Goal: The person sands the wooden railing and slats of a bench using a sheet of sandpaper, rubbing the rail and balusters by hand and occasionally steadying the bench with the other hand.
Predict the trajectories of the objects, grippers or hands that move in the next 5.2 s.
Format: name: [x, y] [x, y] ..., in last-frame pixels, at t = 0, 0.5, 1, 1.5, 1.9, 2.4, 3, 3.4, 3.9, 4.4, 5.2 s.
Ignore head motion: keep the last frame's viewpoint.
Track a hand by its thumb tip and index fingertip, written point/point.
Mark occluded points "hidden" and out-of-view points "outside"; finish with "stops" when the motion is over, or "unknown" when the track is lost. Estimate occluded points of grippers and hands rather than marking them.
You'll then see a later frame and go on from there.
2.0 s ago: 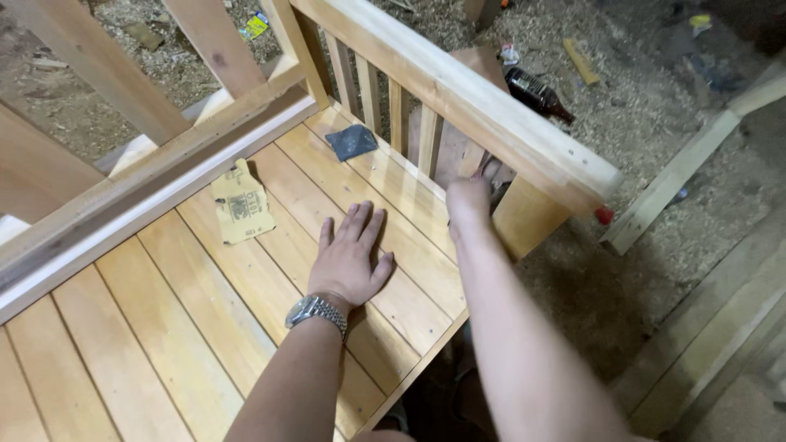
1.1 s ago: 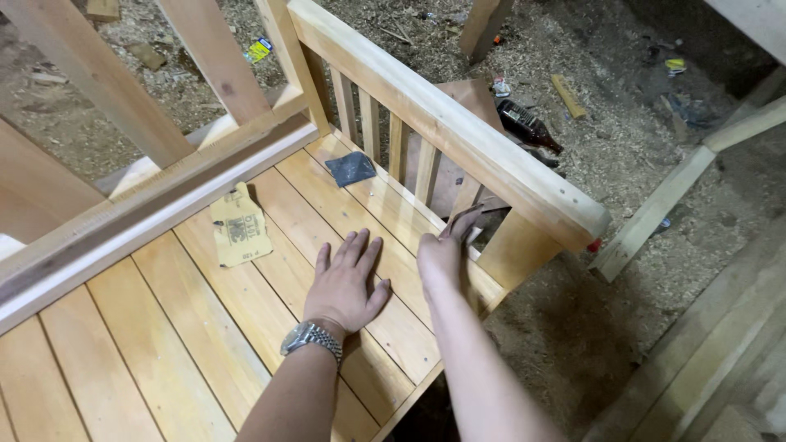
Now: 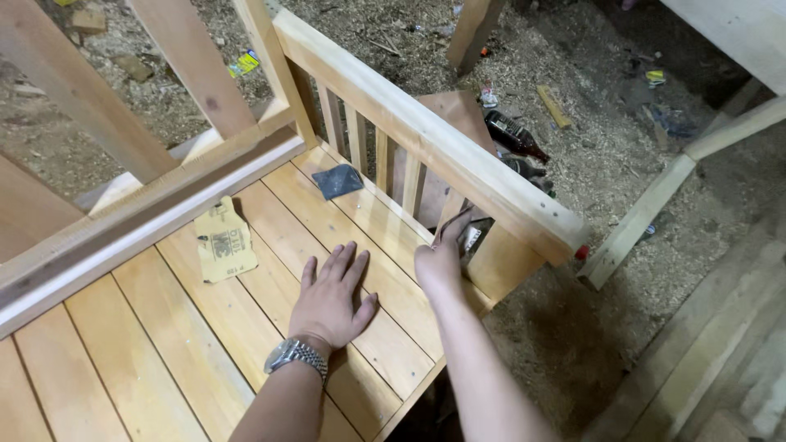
reddish-brown sandpaper sheet: [457, 225] [464, 216] [461, 213] [472, 216] [470, 222] [464, 232] [471, 224] [473, 222] [471, 229] [471, 217] [456, 215]
right hand: [430, 239]/[478, 201] [440, 232]/[469, 196] [445, 221]/[489, 187] [449, 228]/[475, 195] [448, 226]/[477, 211] [434, 239]/[488, 208] [440, 245]/[471, 211] [454, 243]/[495, 211] [459, 225]/[473, 204] [453, 219]/[501, 176] [440, 235]/[491, 192]

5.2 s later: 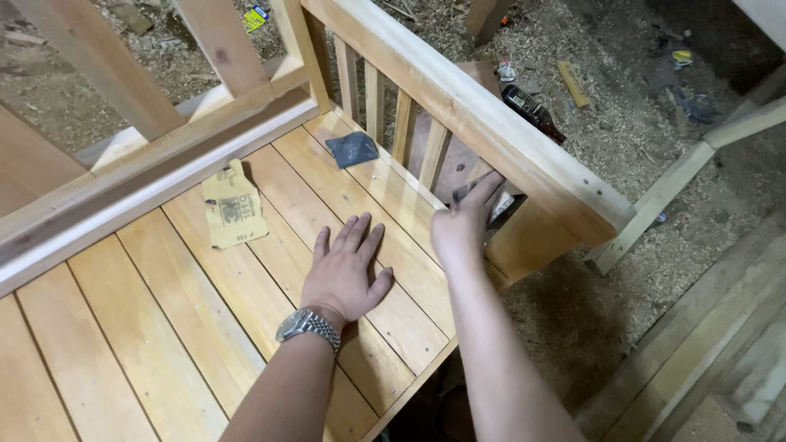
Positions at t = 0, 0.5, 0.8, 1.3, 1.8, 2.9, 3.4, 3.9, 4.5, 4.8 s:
reddish-brown sandpaper sheet: [469, 192] [472, 197] [503, 211] [476, 214] [466, 221] [394, 220] [450, 186] [453, 202] [450, 184] [459, 192]
left hand: [389, 272]/[378, 226] [391, 272]/[379, 225] [393, 273]/[380, 226] [392, 273]/[380, 226] [390, 274]/[377, 227] [381, 212]/[386, 206] [467, 177]/[438, 181] [451, 182]/[437, 152] [461, 174]/[450, 153] [470, 181]/[431, 134]
right hand: [451, 211]/[506, 168] [456, 216]/[512, 169] [452, 251]/[495, 205] [459, 210]/[500, 172] [446, 218]/[455, 199] [491, 263]/[496, 244] [540, 221]/[587, 163] [524, 227]/[587, 159] [524, 230]/[581, 162] [524, 227]/[577, 159]

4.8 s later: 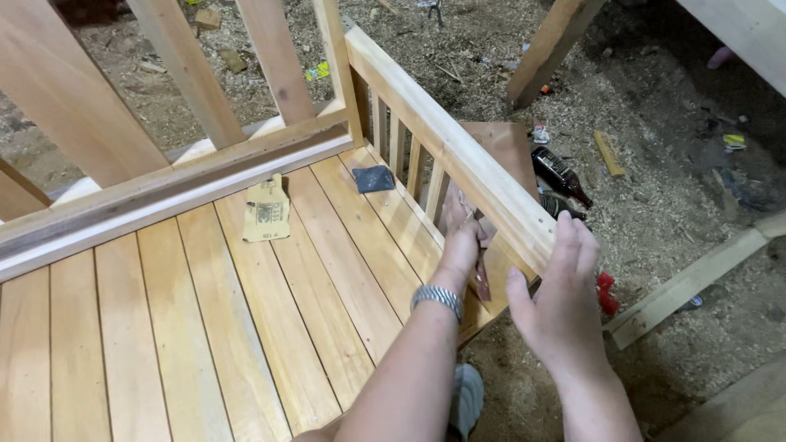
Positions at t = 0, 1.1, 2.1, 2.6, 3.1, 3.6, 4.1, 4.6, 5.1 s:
reddish-brown sandpaper sheet: [469, 233] [460, 214] [471, 216] [464, 215] [467, 218] [473, 219] [471, 223] [462, 224] [470, 214]
left hand: [480, 224]/[450, 177] [459, 222]/[465, 203] [492, 221]/[454, 200] [492, 222]/[463, 189] [487, 233]/[461, 189] [487, 228]/[464, 197] [491, 217]/[471, 197] [473, 225]/[450, 219] [491, 217]/[468, 211]

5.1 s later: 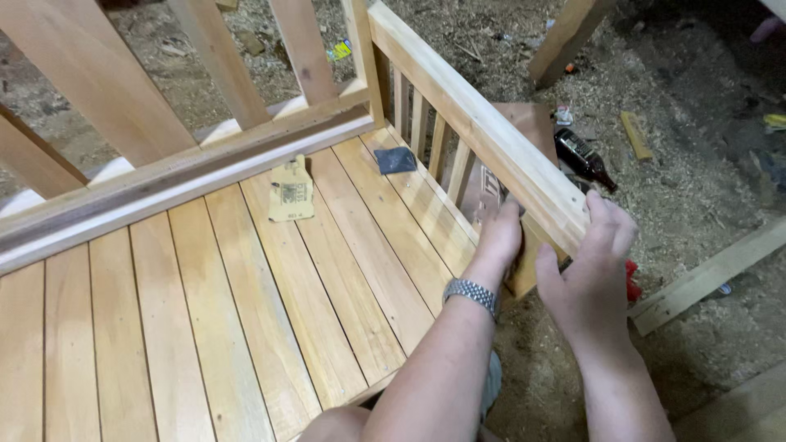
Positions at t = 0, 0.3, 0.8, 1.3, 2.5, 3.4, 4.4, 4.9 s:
reddish-brown sandpaper sheet: [490, 196] [488, 198] [491, 197] [490, 195] [470, 175] [469, 174] [467, 173] [465, 169]
left hand: [513, 199]/[488, 193] [510, 208]/[495, 199] [512, 206]/[527, 205] [510, 211]/[489, 198] [486, 188]/[469, 171] [489, 184]/[464, 156] [479, 183]/[462, 148] [477, 189]/[467, 149]
right hand: [549, 245]/[595, 195] [551, 243]/[598, 192] [552, 241]/[597, 189] [554, 248]/[600, 198] [545, 248]/[579, 196] stops

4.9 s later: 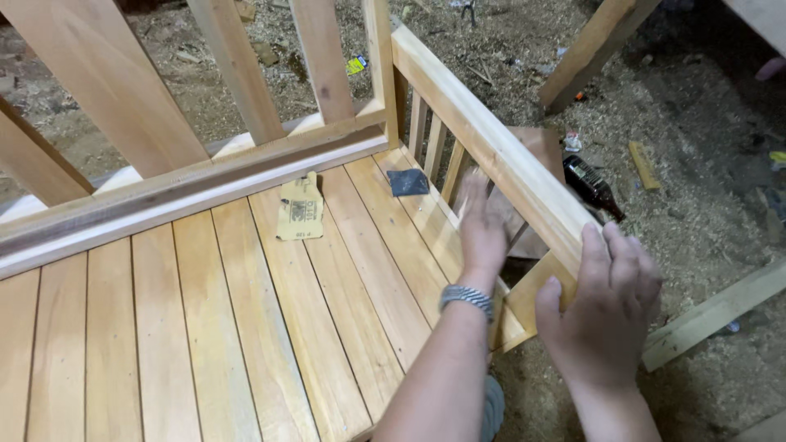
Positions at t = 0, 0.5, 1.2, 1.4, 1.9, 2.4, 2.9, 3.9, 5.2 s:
reddish-brown sandpaper sheet: [475, 194] [466, 187] [451, 198] [459, 180] [452, 199] [457, 192] [462, 194] [454, 205] [450, 226]
left hand: [487, 215]/[478, 174] [466, 194]/[474, 165] [452, 204]/[467, 185] [456, 192]/[468, 169] [443, 214]/[460, 190] [460, 201]/[477, 178] [462, 206]/[476, 179] [450, 217]/[467, 186] [462, 208]/[472, 194]
right hand: [556, 281]/[596, 232] [551, 284]/[591, 232] [476, 302]/[484, 254] [466, 314]/[475, 270] [443, 295]/[461, 264] [444, 298]/[462, 259] stops

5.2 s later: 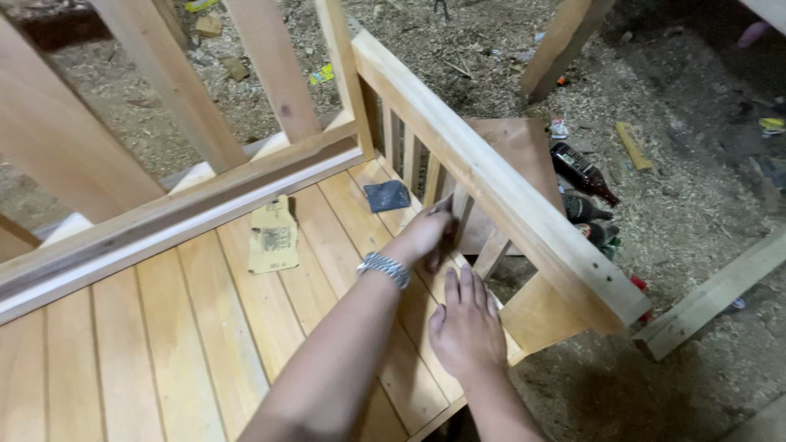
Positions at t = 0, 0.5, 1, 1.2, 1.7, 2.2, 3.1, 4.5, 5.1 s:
reddish-brown sandpaper sheet: [442, 231] [436, 233] [441, 229] [456, 208] [458, 206] [455, 208] [417, 251] [488, 211] [481, 216]
left hand: [452, 212]/[461, 195] [441, 220]/[446, 222] [441, 230]/[455, 205] [461, 212]/[469, 196] [461, 211]/[457, 170] [461, 221]/[455, 171] [397, 251]/[405, 232] [408, 286]/[390, 242] [405, 287]/[387, 240]
right hand: [441, 308]/[454, 266] [439, 310]/[453, 266] [441, 306]/[455, 266] [444, 307]/[458, 268] [444, 306]/[458, 264] [443, 309]/[460, 268] [448, 307]/[458, 280] [469, 206]/[490, 206] [461, 204]/[512, 187]

